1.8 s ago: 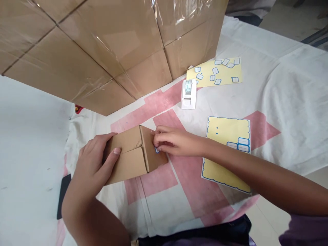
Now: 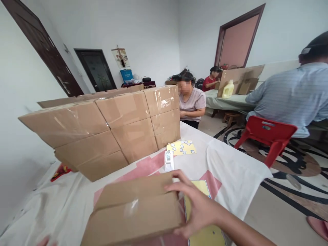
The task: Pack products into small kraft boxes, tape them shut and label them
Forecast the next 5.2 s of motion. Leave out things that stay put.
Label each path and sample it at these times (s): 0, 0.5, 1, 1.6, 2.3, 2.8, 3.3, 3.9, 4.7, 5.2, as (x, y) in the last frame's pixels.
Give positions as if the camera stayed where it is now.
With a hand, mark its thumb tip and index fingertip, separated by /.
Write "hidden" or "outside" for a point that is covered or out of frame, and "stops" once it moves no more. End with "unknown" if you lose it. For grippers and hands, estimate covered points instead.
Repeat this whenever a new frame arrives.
small kraft box: (134, 210) (208, 139) (189, 126) stops
small kraft box: (62, 160) (62, 160) (62, 160) (67, 153) (40, 173) outside (118, 243) outside outside outside
red snack packet: (60, 172) (60, 172) (60, 172) (55, 167) (2, 186) outside hidden outside outside outside
right hand: (179, 237)/(166, 190) (209, 146)/(219, 136) (132, 149)/(130, 139) (55, 157)/(56, 149) (25, 179)/(28, 182) outside (146, 234)/(160, 224) (150, 218)/(155, 221) (144, 239)/(138, 212) (145, 227)/(137, 204)

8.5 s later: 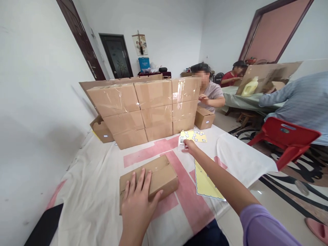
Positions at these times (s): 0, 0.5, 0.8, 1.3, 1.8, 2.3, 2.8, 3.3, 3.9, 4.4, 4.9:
small kraft box: (150, 182) (149, 182) (150, 182) (150, 181) (150, 180) (151, 180) (150, 180) (151, 178) (151, 176) stops

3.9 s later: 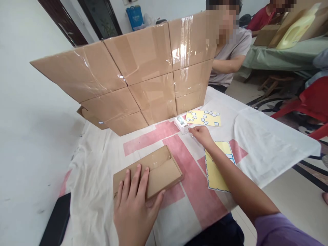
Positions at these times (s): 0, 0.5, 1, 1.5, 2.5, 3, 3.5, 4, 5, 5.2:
small kraft box: (149, 175) (148, 174) (148, 174) (148, 175) (147, 181) (149, 178) (148, 180) (149, 179) (147, 182) (147, 183)
left hand: (157, 188)/(147, 169) (156, 188)/(147, 167) (157, 187)/(147, 166) (158, 187)/(147, 167) (156, 188)/(145, 188) (160, 187)/(145, 192) (158, 187)/(149, 179) (158, 188)/(150, 187) (150, 196)/(145, 193) (151, 196)/(146, 192)
right hand: (189, 129)/(197, 135) (187, 128)/(197, 133) (186, 128)/(198, 133) (185, 132)/(195, 134) (149, 177)/(145, 171) (147, 173)/(139, 175) (149, 171)/(148, 181) (147, 173)/(143, 174) (151, 181)/(149, 190) (150, 182)/(147, 188)

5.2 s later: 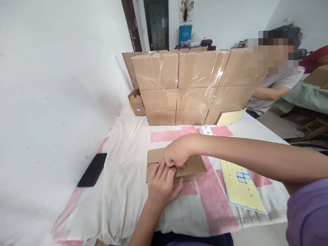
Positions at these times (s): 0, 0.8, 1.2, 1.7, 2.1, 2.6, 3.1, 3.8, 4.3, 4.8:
strip of clear tape: hidden (171, 164) (179, 179) (182, 184) (184, 186) (179, 173) (160, 188) (174, 161) (178, 157) (179, 156)
left hand: (178, 176)/(177, 171) (171, 176)/(170, 166) (174, 177)/(170, 167) (180, 184)/(178, 177) (182, 186)/(181, 192) (176, 186)/(174, 192) (156, 200)/(154, 205) (173, 164)/(171, 168) (174, 158)/(173, 163) (177, 155)/(172, 157)
right hand: (184, 164)/(181, 167) (183, 166)/(181, 154) (185, 189)/(193, 166) (185, 190)/(199, 174) (190, 189)/(205, 176) (179, 156)/(176, 143) (177, 167)/(169, 150) (180, 158)/(173, 145) (184, 157)/(177, 144) (181, 157)/(175, 144)

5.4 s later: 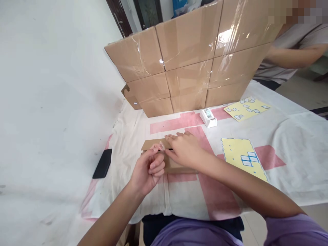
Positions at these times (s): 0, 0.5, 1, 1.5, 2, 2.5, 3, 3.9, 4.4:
strip of clear tape: (162, 148) (157, 148) (160, 159) (162, 159) (164, 156) (163, 157) (163, 155) hidden hidden
left hand: (160, 149)/(158, 151) (153, 156)/(153, 157) (158, 170)/(159, 170) (160, 173)/(162, 172) (158, 171)/(162, 165) (154, 173)/(160, 168) (166, 174)/(162, 162) (147, 143)/(149, 151) (149, 129)/(148, 137)
right hand: (164, 148)/(168, 141) (169, 151)/(160, 136) (167, 150)/(161, 145) (168, 149)/(164, 148) (172, 150)/(166, 149) (172, 149)/(167, 150) (171, 149)/(167, 150) (167, 148)/(167, 149) (166, 152)/(168, 136)

